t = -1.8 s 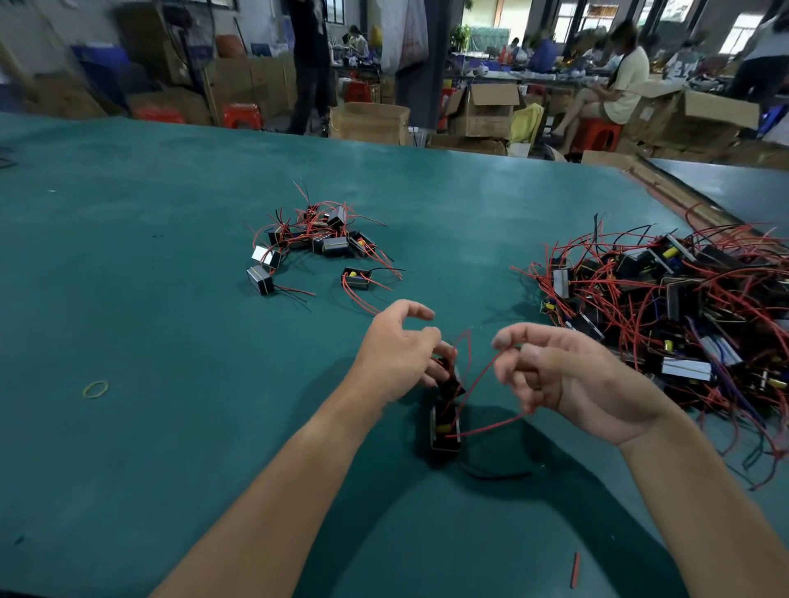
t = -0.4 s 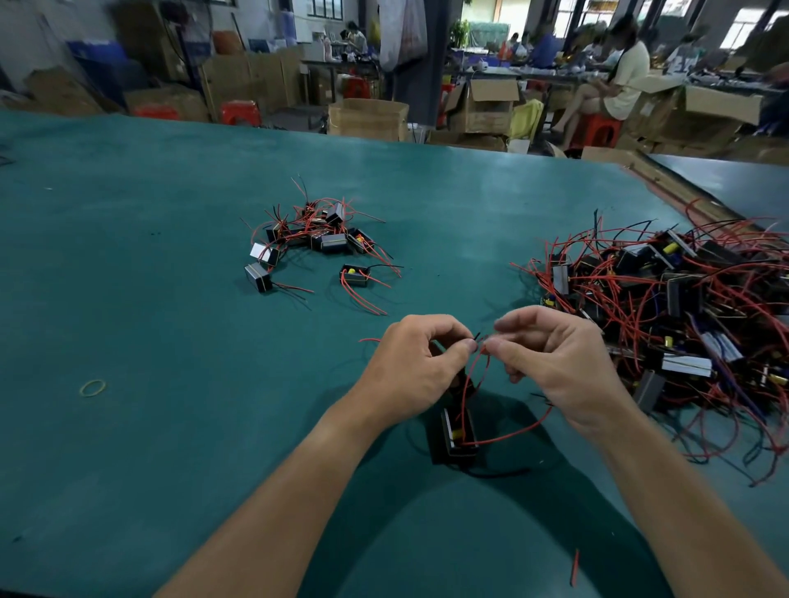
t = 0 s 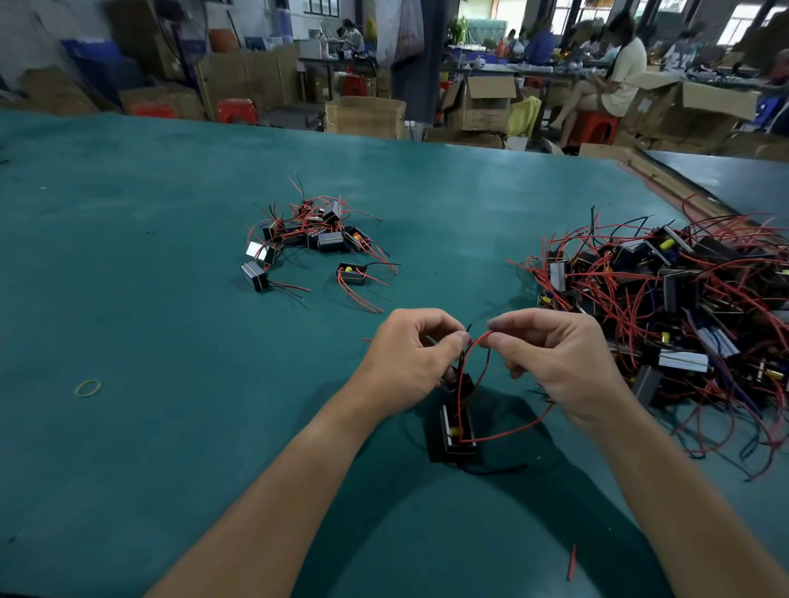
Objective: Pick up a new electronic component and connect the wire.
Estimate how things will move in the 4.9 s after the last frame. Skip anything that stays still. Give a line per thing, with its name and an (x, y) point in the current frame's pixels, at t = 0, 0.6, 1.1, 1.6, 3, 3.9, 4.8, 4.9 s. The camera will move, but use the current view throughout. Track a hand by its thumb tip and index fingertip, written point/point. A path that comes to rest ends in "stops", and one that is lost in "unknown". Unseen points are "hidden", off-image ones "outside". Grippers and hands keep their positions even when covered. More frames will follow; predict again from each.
small black module with red and black wires: (460, 383) (453, 377) (452, 379) (455, 387) (445, 386) stops
ribbed grey module with red and black wires: (457, 429) (457, 422) (460, 422) (459, 420) (478, 431) (500, 445) (495, 439) (494, 439)
left hand: (462, 335)/(466, 347) (444, 323)/(451, 334) (444, 323)/(449, 332) (469, 350)/(473, 363) (451, 337)/(453, 351) (445, 339)/(450, 353) (469, 338)/(472, 339) (467, 338)/(470, 342)
right hand: (485, 341)/(489, 331) (511, 328)/(511, 333) (491, 359)/(484, 355) (458, 377)/(465, 369) (495, 396)/(460, 351) (489, 350)/(501, 378) (476, 350)/(469, 346) (472, 351)/(467, 339)

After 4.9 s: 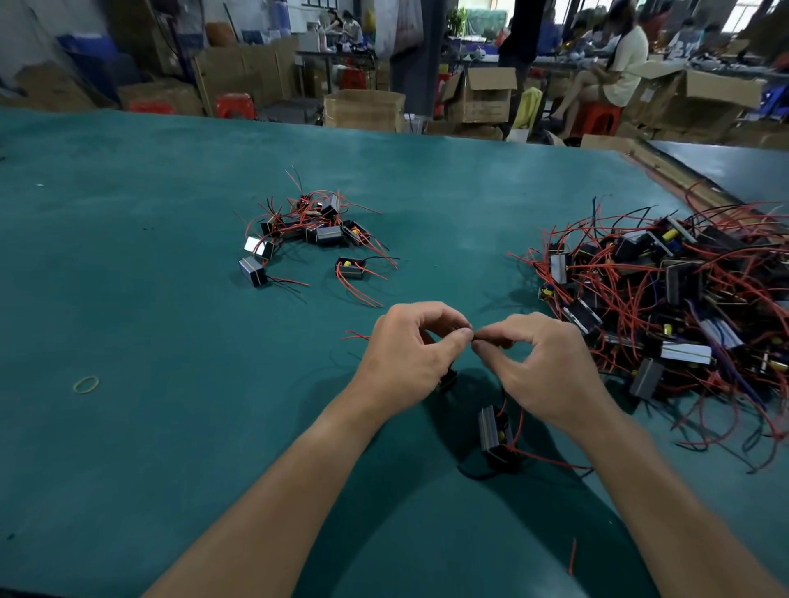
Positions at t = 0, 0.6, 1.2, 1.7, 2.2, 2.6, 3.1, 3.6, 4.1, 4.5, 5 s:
small black module with red and black wires: (446, 379) (439, 376) (441, 383) (443, 392) (442, 395) (437, 393) (439, 394) (439, 397) hidden hidden hidden
ribbed grey module with red and black wires: (494, 433) (509, 437) (524, 441) (547, 457) (555, 463) (550, 464) (551, 464) (553, 463) (559, 467) (570, 475) (572, 479)
left hand: (467, 330)/(469, 335) (459, 326)/(462, 331) (465, 327)/(470, 333) (477, 346)/(475, 360) (478, 355)/(480, 364) (470, 353)/(470, 362) (470, 359)/(471, 365) (470, 361)/(471, 369) (470, 368)/(480, 372) (483, 369)/(474, 363) (502, 368)/(476, 367)
right hand: (472, 344)/(467, 332) (469, 327)/(464, 309) (463, 348)/(478, 366) (469, 334)/(468, 338) (474, 342)/(470, 345) (485, 361)/(448, 343) (484, 353)/(459, 340) (471, 347)/(466, 351) (470, 351)/(483, 368) (472, 354)/(492, 379) (478, 346)/(487, 345)

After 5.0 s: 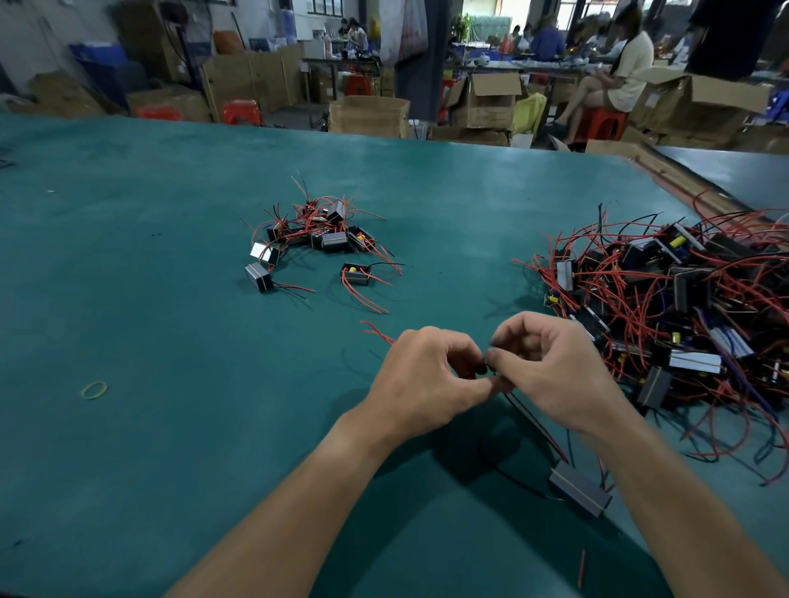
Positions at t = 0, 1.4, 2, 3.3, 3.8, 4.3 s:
ribbed grey module with red and black wires: (579, 488) (560, 492) (546, 490) (525, 497) (533, 520) (523, 522)
left hand: (508, 376)/(482, 374) (483, 359)/(490, 377) (482, 354)/(456, 375) (480, 352)/(465, 375) (481, 369)/(470, 388) (483, 366)/(484, 380)
right hand: (484, 353)/(493, 352) (491, 361)/(486, 360) (483, 344)/(492, 360) (482, 348)/(483, 350) (483, 365)/(488, 376) (485, 371)/(486, 369)

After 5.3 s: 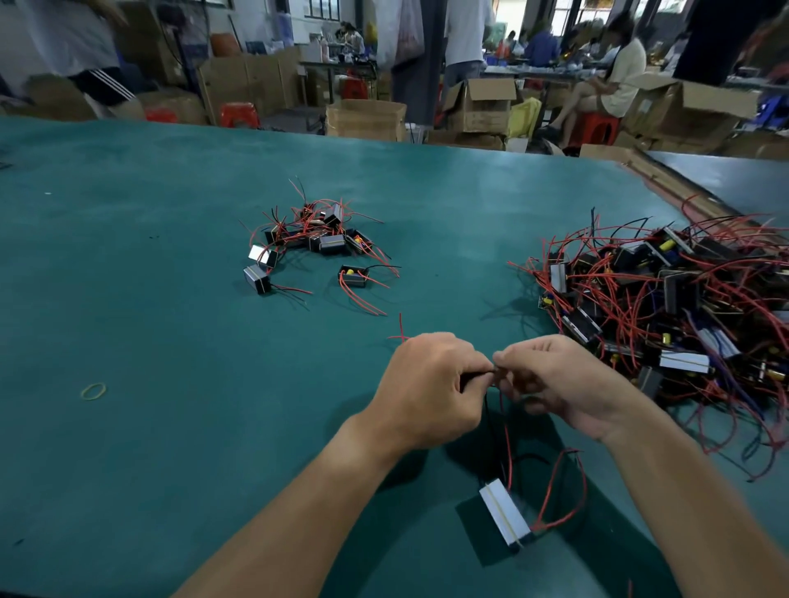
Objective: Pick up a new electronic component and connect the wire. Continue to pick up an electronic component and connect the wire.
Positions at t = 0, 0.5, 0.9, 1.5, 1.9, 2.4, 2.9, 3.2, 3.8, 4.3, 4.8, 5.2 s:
ribbed grey module with red and black wires: (505, 512) (499, 498) (498, 491) (489, 401) hidden hidden hidden hidden hidden hidden hidden hidden
small grey module with red and black wires: (258, 279) (258, 279) (258, 279) (258, 279) (258, 279) (258, 279) (258, 279) (258, 279) hidden hidden (427, 361) (432, 362)
black wired module with yellow part: (354, 276) (354, 276) (354, 276) (354, 276) (354, 276) (354, 276) (354, 276) (354, 276) (354, 276) (397, 288) (455, 355) (462, 357)
left hand: (483, 370)/(473, 386) (473, 357)/(471, 368) (476, 354)/(476, 366) (396, 324)/(412, 310) (418, 348)/(439, 348) (430, 358)/(439, 354) (433, 366)/(441, 359) (428, 314)/(427, 332) (365, 272)/(309, 239) (401, 290)/(382, 285) (465, 361)/(441, 347) (467, 363)/(448, 348)
right hand: (488, 361)/(496, 383) (477, 363)/(476, 365) (478, 359)/(482, 369) (477, 315)/(489, 320) (591, 248)/(662, 180) (502, 333)/(513, 299) (510, 307)/(498, 294) (516, 336)/(506, 314) (490, 329)/(480, 330) (491, 328)/(479, 324) (530, 333)/(550, 287) (540, 322)/(545, 285)

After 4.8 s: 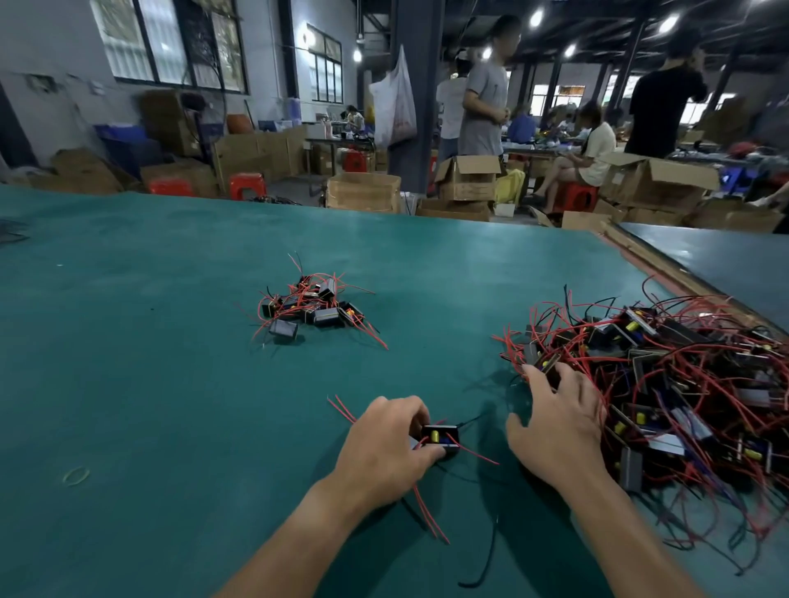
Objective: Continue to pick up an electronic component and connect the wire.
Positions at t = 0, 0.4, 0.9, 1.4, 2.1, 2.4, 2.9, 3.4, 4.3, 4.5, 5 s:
small grey module with red and black wires: (414, 441) (416, 443) (412, 434) (407, 425) (414, 436) (389, 421) hidden hidden (380, 463) (386, 474) (387, 492)
black wired module with yellow part: (440, 438) (446, 440) (445, 423) (443, 422) (464, 429) (475, 421) (491, 477) (490, 476) (475, 462) (475, 468) (474, 469)
left hand: (449, 443)/(427, 428) (452, 446)/(433, 430) (444, 433)/(437, 416) (438, 429)/(427, 421) (438, 449)/(427, 430) (404, 432)/(391, 409) (408, 405)/(403, 402) (407, 405)/(395, 406) (396, 410)/(413, 407) (405, 445)/(423, 429) (405, 503)/(438, 457)
right hand: (514, 412)/(531, 365) (525, 399)/(528, 362) (515, 398)/(525, 363) (452, 424)/(443, 418) (465, 415)/(462, 411) (481, 402)/(485, 409) (466, 422)/(467, 423) (470, 408)/(468, 412) (469, 419)/(456, 396) (463, 425)/(451, 410) (463, 425)/(452, 415)

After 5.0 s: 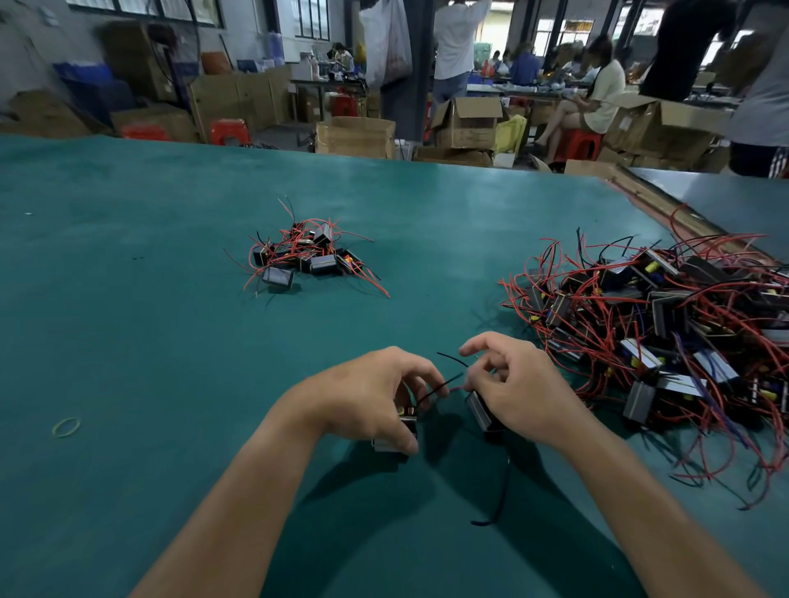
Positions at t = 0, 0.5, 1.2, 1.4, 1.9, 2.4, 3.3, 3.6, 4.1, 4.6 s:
small grey module with red and black wires: (396, 435) (412, 398) hidden hidden hidden (414, 436) hidden hidden hidden (415, 441)
black wired module with yellow part: (483, 412) (484, 413) (494, 420) (495, 417) (498, 433) (497, 435) (488, 442) stops
left hand: (414, 446)/(447, 401) (419, 410)/(440, 376) (424, 388)/(445, 371) (467, 391)/(457, 375) (447, 350)/(449, 354) (450, 353)/(457, 338) (459, 363)/(465, 372) (473, 378)/(473, 377) (467, 373)/(467, 386) (461, 375)/(462, 385)
right hand: (471, 369)/(460, 359) (471, 370)/(460, 360) (467, 367)/(466, 378) (478, 363)/(468, 362) (477, 360)/(475, 361) (471, 352)/(470, 363) (468, 358)/(472, 350) (467, 359)/(464, 356) (469, 359)/(467, 341) (463, 364)/(470, 380)

